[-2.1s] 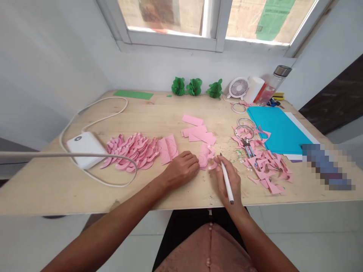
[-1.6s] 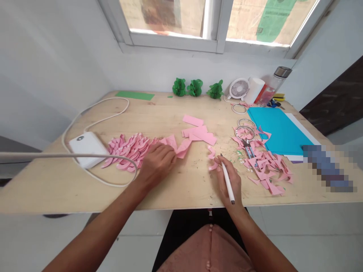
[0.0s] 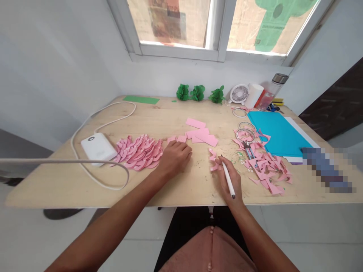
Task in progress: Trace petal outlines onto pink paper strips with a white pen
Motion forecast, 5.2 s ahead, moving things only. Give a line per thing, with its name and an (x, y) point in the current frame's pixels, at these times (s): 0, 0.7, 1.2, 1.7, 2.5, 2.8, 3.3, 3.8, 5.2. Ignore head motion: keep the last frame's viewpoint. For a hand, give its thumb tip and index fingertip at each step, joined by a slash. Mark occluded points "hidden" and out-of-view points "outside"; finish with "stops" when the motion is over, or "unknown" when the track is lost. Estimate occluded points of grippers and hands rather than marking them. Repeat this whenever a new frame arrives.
pink paper strip with traced outline: (181, 141) (179, 142) hidden hidden hidden (181, 158) (180, 158) (180, 158) (166, 144)
plain pink paper strip: (196, 123) (196, 123) (197, 123) (199, 132) (205, 142) (201, 145) stops
plain pink paper strip: (197, 134) (201, 134) hidden hidden hidden hidden hidden hidden (197, 144)
left hand: (190, 152)/(189, 155) (200, 147)/(202, 148) (204, 135)/(206, 129) (202, 133)/(199, 132) (194, 156)/(197, 145) (182, 166)/(182, 151) (177, 166)/(178, 152) (179, 169)/(176, 161) (155, 157)/(156, 155)

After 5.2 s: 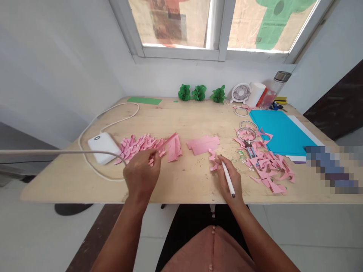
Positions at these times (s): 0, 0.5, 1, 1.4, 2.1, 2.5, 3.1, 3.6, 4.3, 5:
white pen: (228, 178) (228, 178) (227, 179) (227, 179) (229, 178) (231, 179) (231, 177) (231, 179) (234, 180) (237, 182)
plain pink paper strip: (202, 147) (202, 147) (202, 147) (204, 145) (205, 149) (204, 156) (201, 163) (203, 164) (205, 165) (207, 160)
left hand: (156, 155)/(157, 153) (172, 160)/(171, 154) (171, 153)/(174, 152) (198, 153)/(200, 148) (195, 155)/(199, 156) (196, 162)/(200, 163) (195, 161)/(199, 153) (193, 162)/(201, 155) (193, 160)/(201, 157) (194, 156)/(203, 154)
right hand: (220, 167)/(216, 158) (219, 166)/(215, 159) (219, 166)/(215, 158) (219, 167)/(216, 158) (221, 166)/(218, 157) (221, 168)/(219, 158) (222, 168)/(220, 158) (222, 168)/(220, 158) (224, 168)/(222, 158) (227, 168)/(226, 158)

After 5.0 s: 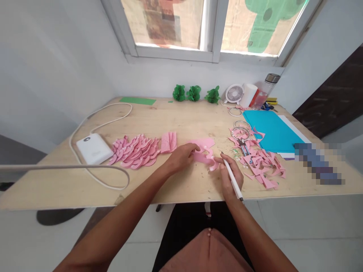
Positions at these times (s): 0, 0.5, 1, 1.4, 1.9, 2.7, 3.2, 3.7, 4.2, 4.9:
white pen: (233, 178) (236, 171) (228, 164) (224, 166) (222, 168) (226, 168) (224, 168) (222, 169) (227, 168) (230, 167)
wavy pink petal template: (209, 157) (208, 152) (204, 152) (203, 155) (205, 156) (208, 154) (206, 154) (207, 152) (211, 149) (211, 149)
plain pink paper strip: (203, 157) (204, 154) (201, 154) (201, 156) (201, 157) (203, 157) (204, 156) (206, 154) (210, 151) (212, 151)
left hand: (190, 155)/(199, 152) (194, 148)/(202, 141) (198, 143)/(201, 138) (199, 142)/(201, 140) (202, 147)/(202, 141) (204, 146)/(206, 140) (203, 145)/(205, 139) (205, 143)/(205, 135) (211, 146)/(207, 155) (212, 147)/(211, 156)
right hand: (222, 166)/(221, 156) (223, 158)/(221, 150) (215, 154)/(213, 148) (212, 157)/(209, 150) (211, 159)/(208, 151) (216, 156)/(213, 150) (213, 157)/(212, 151) (213, 157)/(212, 152) (218, 155)/(217, 150) (218, 154)/(217, 151)

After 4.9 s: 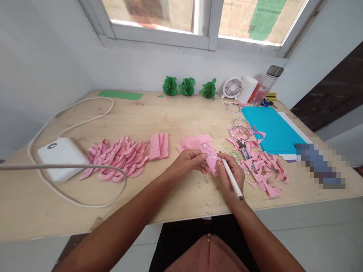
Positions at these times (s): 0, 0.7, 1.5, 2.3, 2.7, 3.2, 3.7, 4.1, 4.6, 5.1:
left hand: (211, 156)/(210, 165) (213, 160)/(212, 166) (214, 159)/(208, 169) (215, 159)/(208, 168) (213, 158)/(207, 168) (211, 159)/(206, 168) (210, 159)/(207, 168) (211, 160)/(207, 169) (213, 165)/(208, 169) (214, 163)/(207, 170)

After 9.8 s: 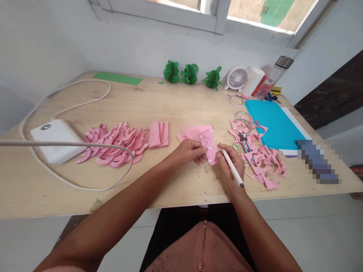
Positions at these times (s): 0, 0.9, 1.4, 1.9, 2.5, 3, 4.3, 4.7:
wavy pink petal template: (208, 147) (208, 146) (208, 147) (208, 146) (208, 147) (208, 147) (209, 149) (211, 154)
plain pink paper strip: (209, 148) (209, 148) (209, 148) (209, 148) (209, 149) (209, 149) (211, 151) (212, 157)
left hand: (210, 151)/(206, 158) (209, 151)/(207, 158) (208, 151)/(207, 158) (209, 151)/(207, 158) (209, 151)/(207, 158) (210, 151)/(207, 159) (212, 153)/(207, 161) (213, 159)/(207, 165)

